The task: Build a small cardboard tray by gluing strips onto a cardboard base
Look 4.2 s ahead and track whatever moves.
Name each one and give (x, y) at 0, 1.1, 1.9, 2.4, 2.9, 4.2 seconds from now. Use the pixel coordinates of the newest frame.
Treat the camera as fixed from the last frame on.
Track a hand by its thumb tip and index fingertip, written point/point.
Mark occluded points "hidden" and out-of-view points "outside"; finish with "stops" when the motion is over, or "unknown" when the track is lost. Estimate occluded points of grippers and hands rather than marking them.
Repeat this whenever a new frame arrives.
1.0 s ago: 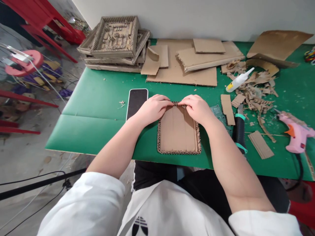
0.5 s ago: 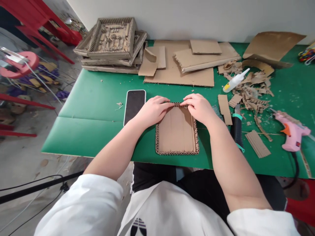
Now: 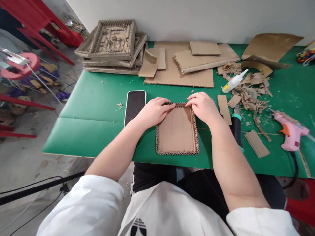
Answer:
shallow cardboard tray with corrugated rim: (177, 129) (177, 129) (176, 130) (178, 111) (180, 110) (182, 114)
left hand: (167, 109)/(175, 106) (161, 101)/(167, 95) (167, 107)/(167, 102) (157, 98)/(154, 90) (156, 98)/(158, 87) (156, 97)/(158, 90)
right hand: (193, 103)/(186, 108) (197, 101)/(188, 105) (183, 103)/(181, 105) (201, 92)/(197, 90) (207, 92)/(206, 96) (215, 104)/(219, 95)

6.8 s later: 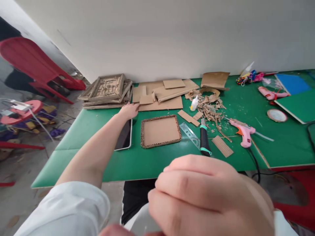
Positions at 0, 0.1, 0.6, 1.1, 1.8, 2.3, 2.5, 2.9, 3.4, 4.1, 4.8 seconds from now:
long creased cardboard panel: (175, 90) (175, 90) (175, 90) (175, 90) (176, 90) (175, 88) (174, 89) (175, 90) (173, 90) (172, 73) (157, 71)
small squarish cardboard piece: (174, 84) (174, 84) (174, 84) (174, 84) (174, 84) (174, 82) (174, 83) (175, 84) (174, 83) (163, 86) (163, 86)
left hand: (138, 109)/(140, 105) (138, 109)/(140, 105) (138, 110)/(139, 105) (138, 107)/(137, 103) (160, 101)/(163, 100) (157, 97)/(160, 97) (159, 100)/(162, 97) (158, 96)/(153, 89) (159, 94)/(151, 89) (153, 94)/(146, 85) (140, 92)/(135, 89)

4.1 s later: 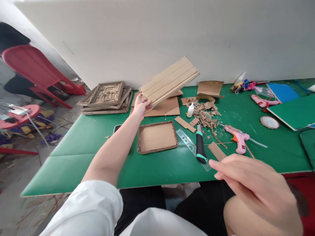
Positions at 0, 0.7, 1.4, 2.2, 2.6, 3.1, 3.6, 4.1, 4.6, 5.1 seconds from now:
long creased cardboard panel: (169, 81) (154, 80) (162, 97) (169, 101) stops
flat rectangular cardboard piece: hidden hidden hidden (140, 99) (143, 101) (147, 105) (155, 138) stops
left hand: (150, 101)/(144, 92) (138, 99)/(133, 96) (138, 100)/(139, 100) (144, 103)/(137, 99) unknown
right hand: (226, 174)/(211, 165) (229, 175)/(215, 165) (222, 175)/(211, 165) (218, 166)/(205, 156) (214, 163)/(205, 153) (204, 160)/(193, 151) (176, 141)/(173, 127) (172, 137)/(172, 137) (175, 138)/(171, 136) (170, 134)/(169, 134)

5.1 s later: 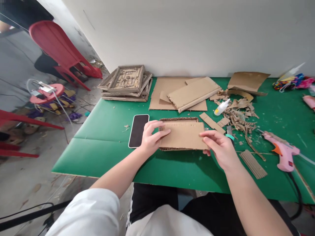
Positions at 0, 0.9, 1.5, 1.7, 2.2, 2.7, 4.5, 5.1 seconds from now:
long creased cardboard panel: (194, 93) (194, 93) (194, 93) (194, 93) (194, 94) (193, 90) (163, 153) (149, 171)
flat rectangular cardboard piece: (183, 136) (210, 118) (209, 118) (206, 115) stops
left hand: (164, 130)/(169, 131) (160, 123)/(162, 122) (161, 124)/(163, 120) (162, 122)/(163, 116) (176, 103)/(170, 95) (175, 94)/(169, 92) (124, 162)/(124, 157) (110, 176)/(105, 170)
right hand: (204, 136)/(201, 135) (208, 127)/(208, 117) (211, 126)/(207, 121) (212, 126)/(208, 123) (212, 128)/(211, 120) (210, 130)/(210, 122) (233, 146)/(230, 136) (233, 171)/(224, 161)

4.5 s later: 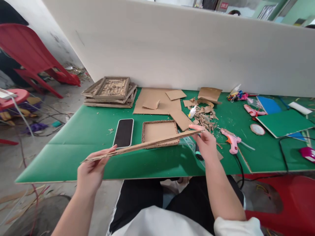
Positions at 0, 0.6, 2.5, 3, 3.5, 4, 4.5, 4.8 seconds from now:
long creased cardboard panel: (145, 145) (133, 159) (136, 168) (143, 170) (144, 171) (142, 171) (142, 171) (137, 170)
black and teal utility knife: (198, 152) (198, 152) (198, 152) (198, 152) (198, 152) (198, 152) (198, 152) (195, 136)
left hand: (110, 155)/(110, 152) (97, 167)/(91, 163) unknown
right hand: (192, 134)/(190, 127) (192, 150)/(187, 144) (192, 159)/(195, 150) (183, 152)/(182, 152) (178, 149)/(178, 152) (182, 144)/(184, 151) (194, 140)/(190, 133) (189, 139)/(186, 135)

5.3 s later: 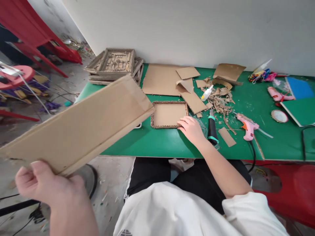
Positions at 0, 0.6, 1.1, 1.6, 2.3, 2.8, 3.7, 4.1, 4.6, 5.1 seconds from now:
shallow cardboard tray with corrugated rim: (169, 115) (165, 108) stops
long creased cardboard panel: (84, 131) (144, 144) (177, 155) (162, 145) (153, 139) (145, 137) stops
smartphone in white case: (138, 125) (138, 125) (133, 114) (120, 110) (117, 107) stops
black and teal utility knife: (212, 128) (212, 128) (212, 128) (212, 128) (212, 128) (212, 128) (214, 129) (207, 139) (182, 154) (158, 148)
left hand: (46, 159)/(36, 169) (105, 151)/(100, 151) (142, 127)/(126, 113) (125, 123)/(107, 104) (156, 154)/(151, 129) (152, 152)/(149, 129) unknown
right hand: (178, 127)/(176, 124) (185, 122)/(179, 120) (214, 146)/(213, 138) (192, 137)/(197, 129) (182, 133)/(187, 125) (195, 137)/(194, 133) (218, 131)/(214, 126) (206, 138)/(208, 134) (167, 148)/(167, 141) (153, 142)/(151, 134)

